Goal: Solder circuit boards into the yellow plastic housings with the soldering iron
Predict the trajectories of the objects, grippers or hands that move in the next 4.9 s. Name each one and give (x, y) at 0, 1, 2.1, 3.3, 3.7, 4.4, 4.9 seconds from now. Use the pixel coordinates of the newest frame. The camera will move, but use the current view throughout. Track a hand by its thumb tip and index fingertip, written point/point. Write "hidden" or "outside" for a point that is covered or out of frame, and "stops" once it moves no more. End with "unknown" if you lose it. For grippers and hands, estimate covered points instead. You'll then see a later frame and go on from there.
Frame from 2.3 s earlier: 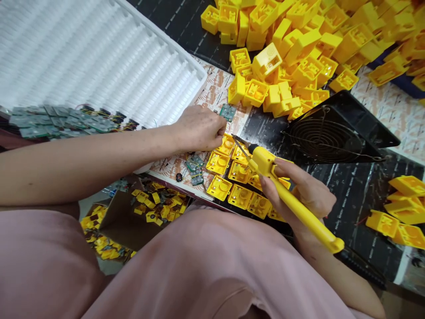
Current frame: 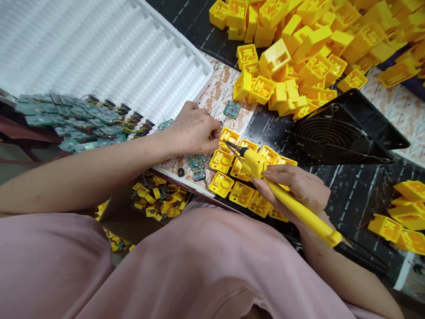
yellow soldering iron: (282, 194) (302, 200) (342, 226) (337, 225) (310, 212) (313, 215) (333, 223)
small green circuit board with wires: (232, 110) (232, 110) (240, 107) hidden hidden hidden hidden
left hand: (216, 138)/(212, 141) (216, 139)/(212, 140) (237, 107)/(234, 110) (239, 144)/(230, 148) (238, 145)/(229, 147) (238, 144)/(229, 147) (238, 145)/(233, 148)
right hand: (250, 178)/(263, 181) (266, 181)/(278, 175) (303, 194)/(335, 185) (297, 201)/(324, 186) (277, 194)/(293, 199) (277, 194)/(291, 200) (291, 198)/(308, 204)

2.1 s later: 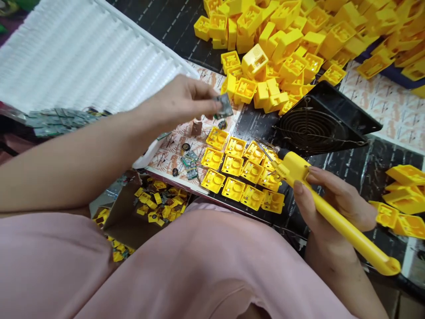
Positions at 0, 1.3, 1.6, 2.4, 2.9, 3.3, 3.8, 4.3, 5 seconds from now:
yellow soldering iron: (323, 208) (319, 208) (293, 198) (296, 201) (313, 205) (317, 206) (316, 201) (312, 197) (284, 193)
small green circuit board with wires: (224, 106) hidden hidden hidden hidden (216, 132) hidden hidden hidden
left hand: (220, 107)/(220, 110) (228, 142)/(221, 147) (228, 143)/(220, 146) (227, 142)/(220, 145) (228, 143)/(224, 146) (199, 131)/(204, 136) (227, 130)/(226, 137) (227, 136)/(224, 140) (233, 133)/(223, 142)
right hand: (290, 183)/(312, 169) (284, 190)/(303, 172) (263, 184)/(277, 187) (263, 184)/(276, 188) (276, 186)/(290, 190) (284, 184)/(298, 173) (285, 184)/(313, 164) (282, 180)/(301, 161) (257, 177)/(268, 183)

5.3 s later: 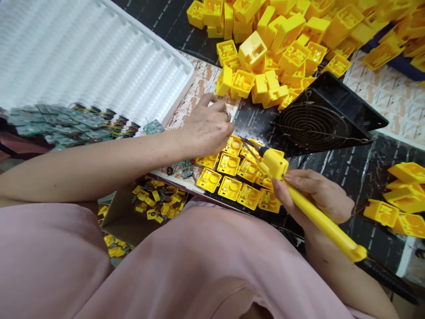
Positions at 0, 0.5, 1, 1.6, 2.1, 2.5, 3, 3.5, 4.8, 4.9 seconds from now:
yellow soldering iron: (300, 200) (307, 203) (315, 214) (325, 226) (322, 233) (324, 236) (297, 232) (283, 231) (305, 224) (305, 222)
small green circuit board with wires: (153, 128) (153, 128) (127, 125) (166, 141) (143, 136) hidden hidden hidden (202, 155) (202, 155)
left hand: (225, 128)/(218, 136) (212, 121)/(213, 113) (126, 100)/(123, 105) (136, 121)/(138, 121) (144, 117)/(146, 121) (210, 153)/(208, 151) (216, 160)/(213, 163) (221, 160)/(217, 164) (180, 136)/(180, 138) (178, 138)/(181, 139)
right hand: (268, 180)/(281, 183) (279, 182)/(304, 162) unknown

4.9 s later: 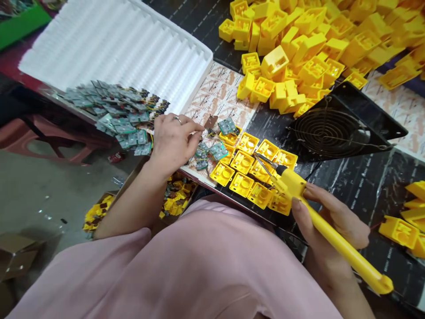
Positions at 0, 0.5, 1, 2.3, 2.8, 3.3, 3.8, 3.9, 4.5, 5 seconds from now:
yellow soldering iron: (320, 222) (324, 226) (325, 226) (302, 224) (293, 223) (284, 181) (278, 154) (284, 146) (336, 201) (401, 233)
left hand: (199, 131)/(200, 134) (212, 138)/(214, 139) (215, 139)/(213, 143) (239, 147)/(230, 156) (241, 150)/(233, 159) (240, 146)/(236, 146) (197, 133)/(196, 134) (203, 136)/(199, 135) (224, 125)/(226, 127) (253, 147)/(249, 151)
right hand: (291, 198)/(306, 186) (294, 196)/(305, 187) (293, 198)/(312, 187) (274, 200)/(288, 194) (268, 202)/(279, 208) unknown

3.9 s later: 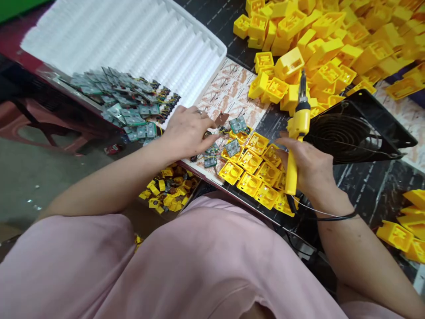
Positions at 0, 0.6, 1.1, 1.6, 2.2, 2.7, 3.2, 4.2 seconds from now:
yellow soldering iron: (294, 148) (349, 204) (407, 237) (335, 221) (345, 222) (351, 220) (334, 217) hidden
left hand: (212, 133)/(207, 132) (237, 124)/(237, 126) (261, 147)/(257, 151) (261, 149)/(255, 151) (265, 147)/(256, 153) (266, 149)/(259, 154) (265, 141)/(259, 146) (269, 142)/(266, 146)
right hand: (277, 152)/(274, 146) (310, 198)/(315, 186) (410, 222)/(398, 200) (300, 197)/(315, 204) (308, 197)/(322, 205) (316, 196)/(347, 182) (309, 195)/(324, 192) unknown

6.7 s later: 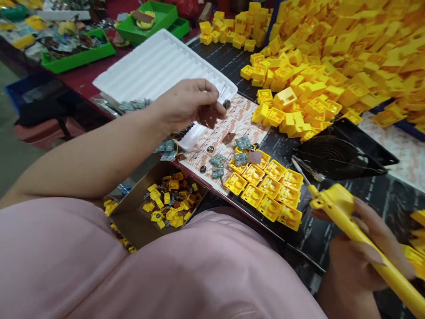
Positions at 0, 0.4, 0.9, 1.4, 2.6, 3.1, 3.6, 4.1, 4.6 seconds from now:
yellow soldering iron: (359, 237) (325, 205) (327, 227) outside (342, 270) (334, 265) (340, 262) (346, 258) (331, 254)
brown-backed circuit board with buzzer: (207, 116) (281, 187) (292, 210) hidden hidden hidden hidden hidden hidden
left hand: (219, 97)/(222, 101) (285, 165)/(279, 166) (317, 201)/(293, 190) (258, 173)/(258, 174) (260, 179)/(253, 181) (262, 180)/(255, 180) (262, 179)/(255, 182) (266, 174)/(260, 177) (267, 173)/(257, 174)
right hand: (337, 228)/(343, 203) (282, 197)/(299, 194) (285, 208)/(303, 213) (423, 296)/outside (305, 238)/(322, 248) (300, 237)/(314, 244) unknown

